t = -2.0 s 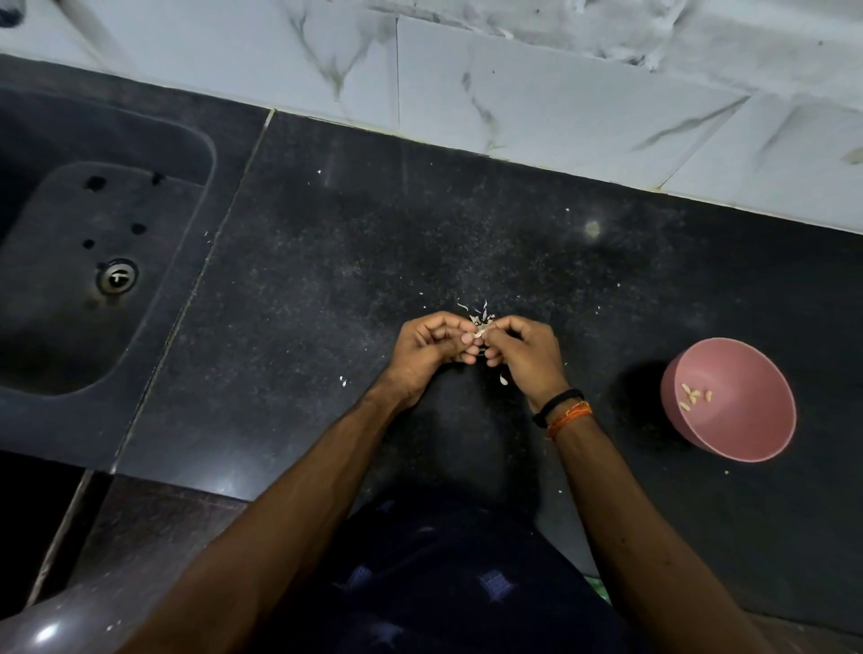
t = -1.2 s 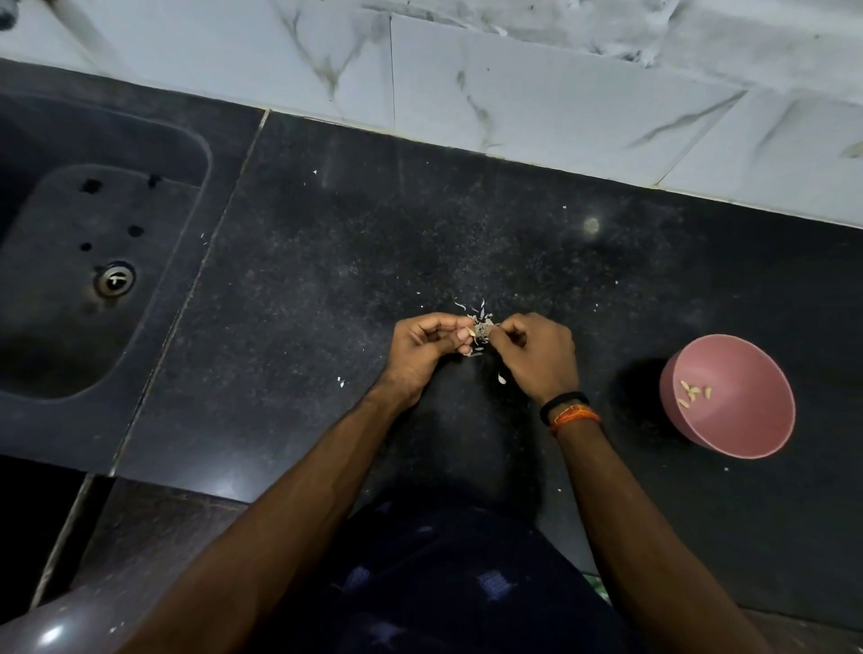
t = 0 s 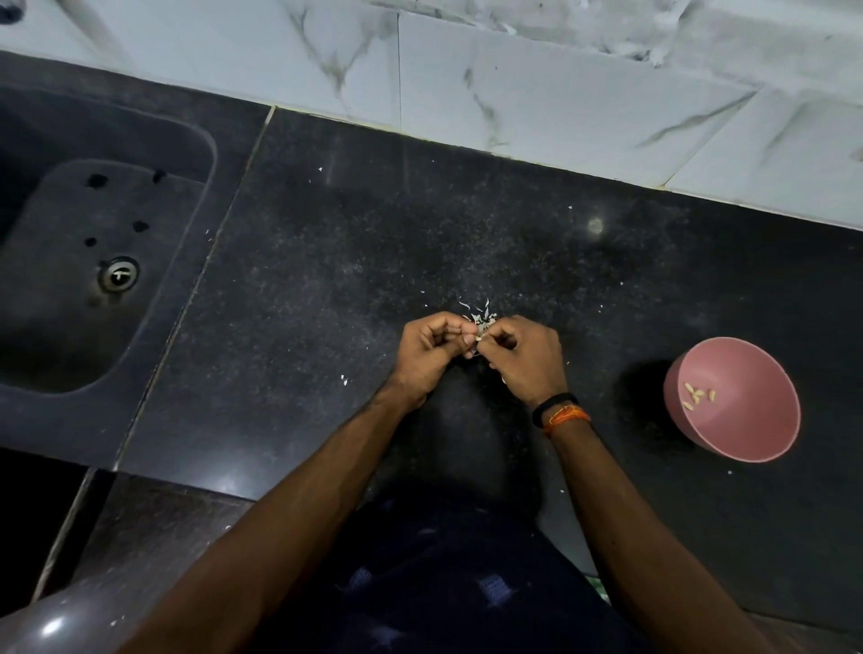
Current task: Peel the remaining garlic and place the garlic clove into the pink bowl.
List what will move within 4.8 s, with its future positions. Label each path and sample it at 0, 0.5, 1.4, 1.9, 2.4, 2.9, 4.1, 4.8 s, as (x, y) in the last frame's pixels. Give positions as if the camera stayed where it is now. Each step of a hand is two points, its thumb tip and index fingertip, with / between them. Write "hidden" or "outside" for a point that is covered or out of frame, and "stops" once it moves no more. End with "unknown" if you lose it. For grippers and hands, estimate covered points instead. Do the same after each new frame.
small garlic clove: (477, 337) (480, 331) (471, 328) (469, 325) (470, 324) (475, 325) (504, 322) (561, 329)
left hand: (472, 340)/(474, 331) (470, 340)/(476, 327) (465, 330)/(466, 308) (465, 329)/(466, 309) (465, 329)/(470, 313) (468, 330)/(469, 312) (501, 326)/(489, 296) (540, 336)/(544, 305)
right hand: (477, 340)/(481, 347) (488, 336)/(479, 338) (505, 333)/(500, 340) (508, 334)/(509, 338) (499, 329)/(496, 348) (499, 342)/(495, 335) (522, 339)/(516, 312) (572, 333)/(583, 314)

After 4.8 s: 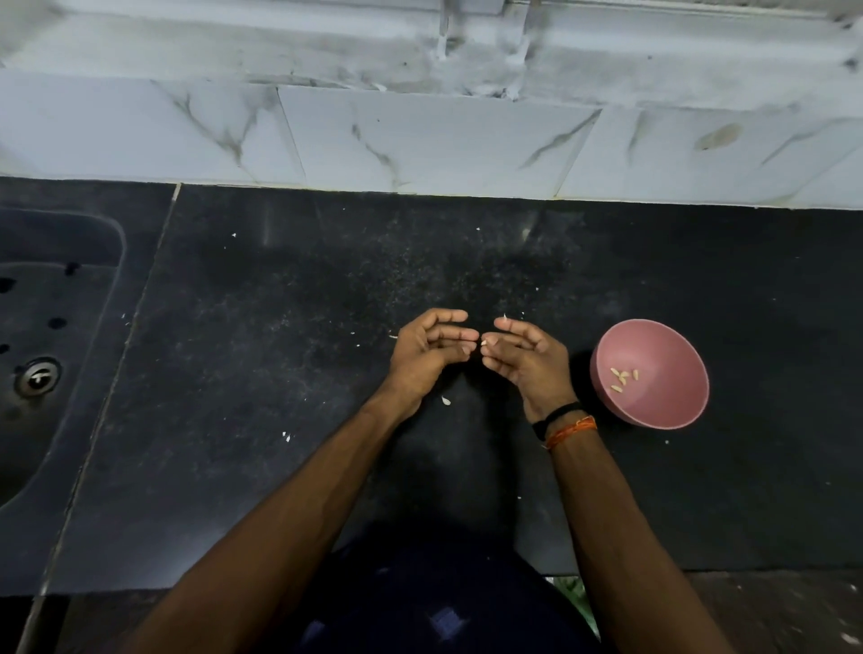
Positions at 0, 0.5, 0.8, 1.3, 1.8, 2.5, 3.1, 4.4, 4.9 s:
pink bowl: (650, 373) (650, 373) (650, 373) (652, 375) (585, 357) stops
small garlic clove: (446, 401) (446, 401) (446, 401) (446, 401) (446, 401) (446, 401) (439, 399) (406, 349) (402, 359)
left hand: (467, 353)/(465, 323) (556, 346)/(556, 346) (595, 366)/(598, 360) (580, 368)/(598, 350) (500, 356)/(513, 341) (428, 363)/(431, 355) (409, 358)/(419, 355) (415, 363)/(415, 352) (417, 366)/(414, 359)
right hand: (495, 344)/(502, 325) (642, 363)/(649, 348) (661, 381)/(657, 364) (626, 377)/(612, 350) (556, 356)/(541, 334) (444, 371)/(426, 368) (451, 391)/(452, 388) (425, 349)/(421, 346) (425, 356)/(418, 352)

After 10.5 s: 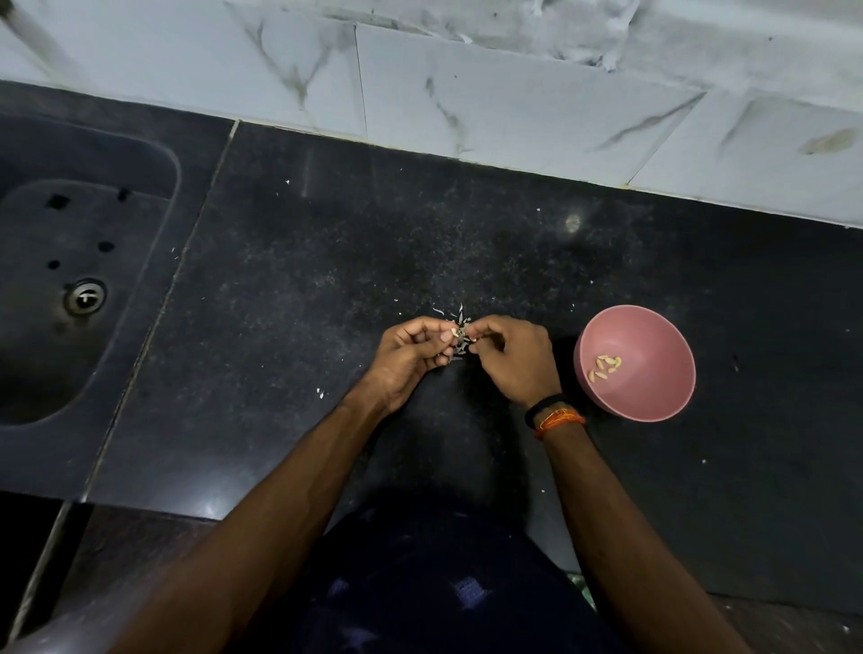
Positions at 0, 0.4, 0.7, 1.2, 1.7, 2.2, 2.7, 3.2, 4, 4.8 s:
right hand: (478, 341)/(466, 333) (465, 340)/(460, 338) (465, 341)/(463, 339) (464, 341)/(461, 340) (459, 344)/(461, 344) (470, 343)/(468, 342) (466, 340)/(461, 336) (460, 346)/(458, 340) (465, 342)/(462, 345) (465, 338)/(459, 341)

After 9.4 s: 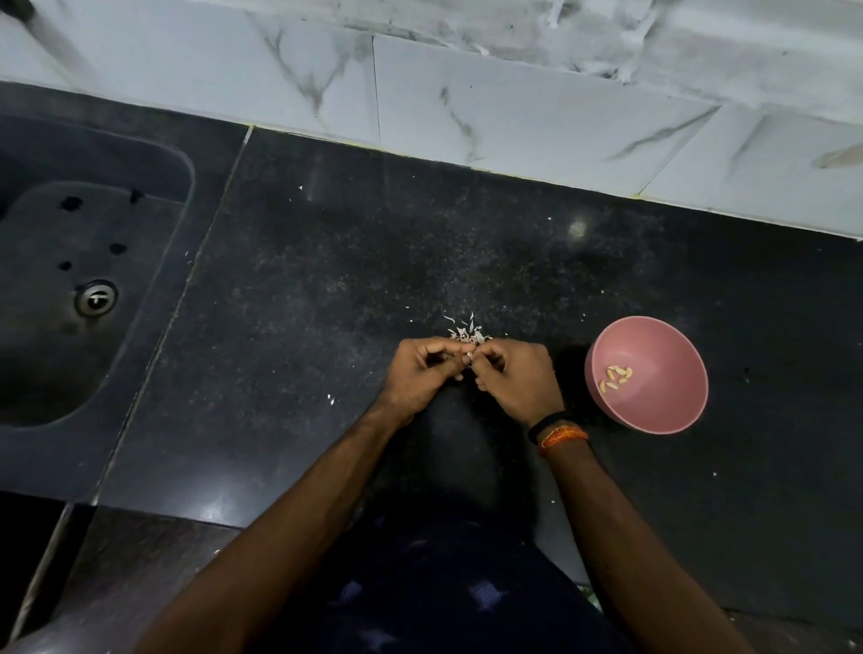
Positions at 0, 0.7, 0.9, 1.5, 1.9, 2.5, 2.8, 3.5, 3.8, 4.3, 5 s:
left hand: (467, 358)/(472, 348) (468, 362)/(474, 349) (466, 360)/(471, 348) (454, 336)/(462, 337) (463, 351)/(469, 343) stops

